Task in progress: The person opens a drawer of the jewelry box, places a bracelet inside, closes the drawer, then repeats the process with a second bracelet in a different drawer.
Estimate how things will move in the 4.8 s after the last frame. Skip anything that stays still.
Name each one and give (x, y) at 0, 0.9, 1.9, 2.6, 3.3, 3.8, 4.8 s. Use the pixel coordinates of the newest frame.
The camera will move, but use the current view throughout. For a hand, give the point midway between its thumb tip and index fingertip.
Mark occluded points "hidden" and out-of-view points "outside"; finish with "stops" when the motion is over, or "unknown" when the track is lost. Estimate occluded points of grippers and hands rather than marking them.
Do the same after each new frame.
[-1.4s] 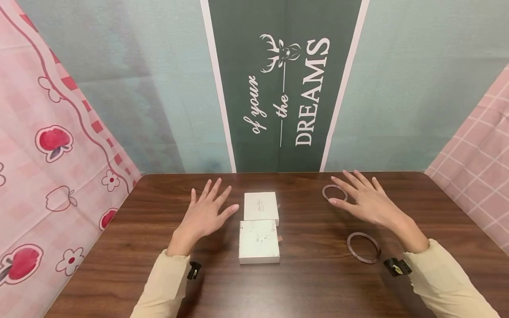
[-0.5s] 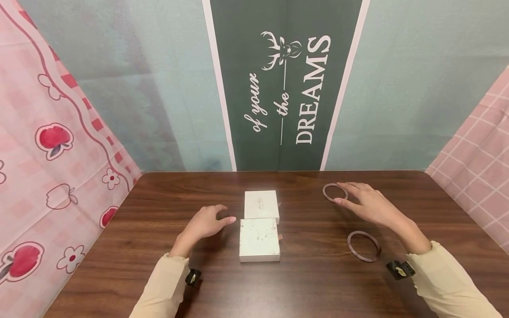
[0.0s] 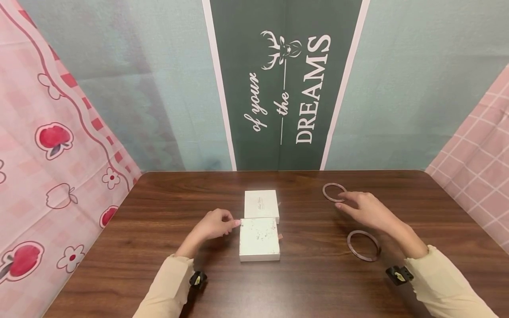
right hand: (344, 202) (335, 208) (311, 221) (306, 225) (293, 236) (288, 238) (287, 239)

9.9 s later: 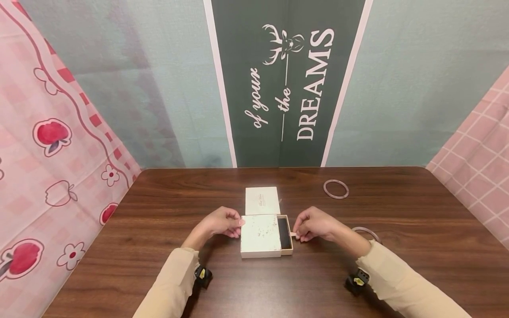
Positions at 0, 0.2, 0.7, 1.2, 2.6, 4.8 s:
jewelry box drawer with black lining and pull tab: (285, 234) (285, 234) (287, 234) (288, 234) (293, 235) (297, 234)
right hand: (302, 236) (303, 237) (306, 236) (309, 236) (320, 236) (327, 236)

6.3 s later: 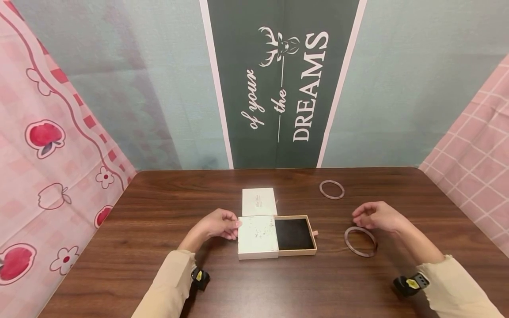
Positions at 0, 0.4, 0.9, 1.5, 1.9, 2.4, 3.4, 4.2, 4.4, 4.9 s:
translucent mauve bangle bracelet: (360, 241) (360, 241) (360, 241) (361, 241) (360, 242) (358, 240) (354, 234) (352, 233) stops
right hand: (364, 222) (368, 227) (369, 229) (369, 231) (369, 232) (370, 231) (369, 228) (368, 226) (369, 225) (367, 219)

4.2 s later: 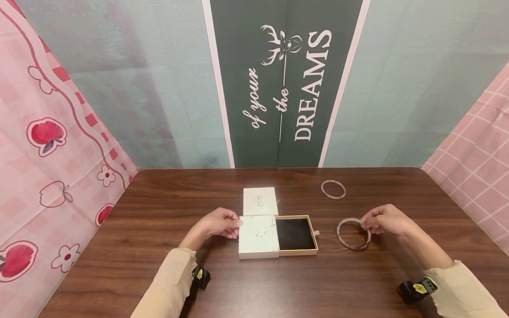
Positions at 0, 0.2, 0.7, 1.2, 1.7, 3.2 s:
translucent mauve bangle bracelet: (354, 233) (354, 233) (353, 229) (344, 224) (335, 219) (312, 226)
right hand: (370, 227) (371, 225) (369, 220) (359, 216) (349, 211) (325, 216)

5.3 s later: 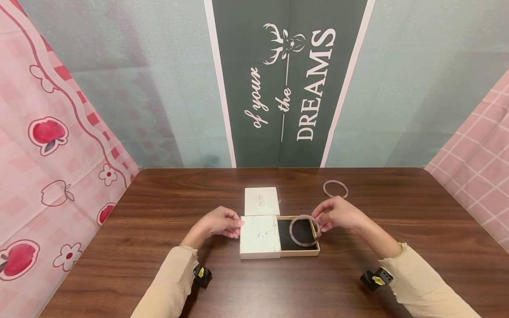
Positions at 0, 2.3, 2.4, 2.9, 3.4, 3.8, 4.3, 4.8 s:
right hand: (321, 222) (321, 226) (321, 226) (323, 228) (324, 231) (323, 233) stops

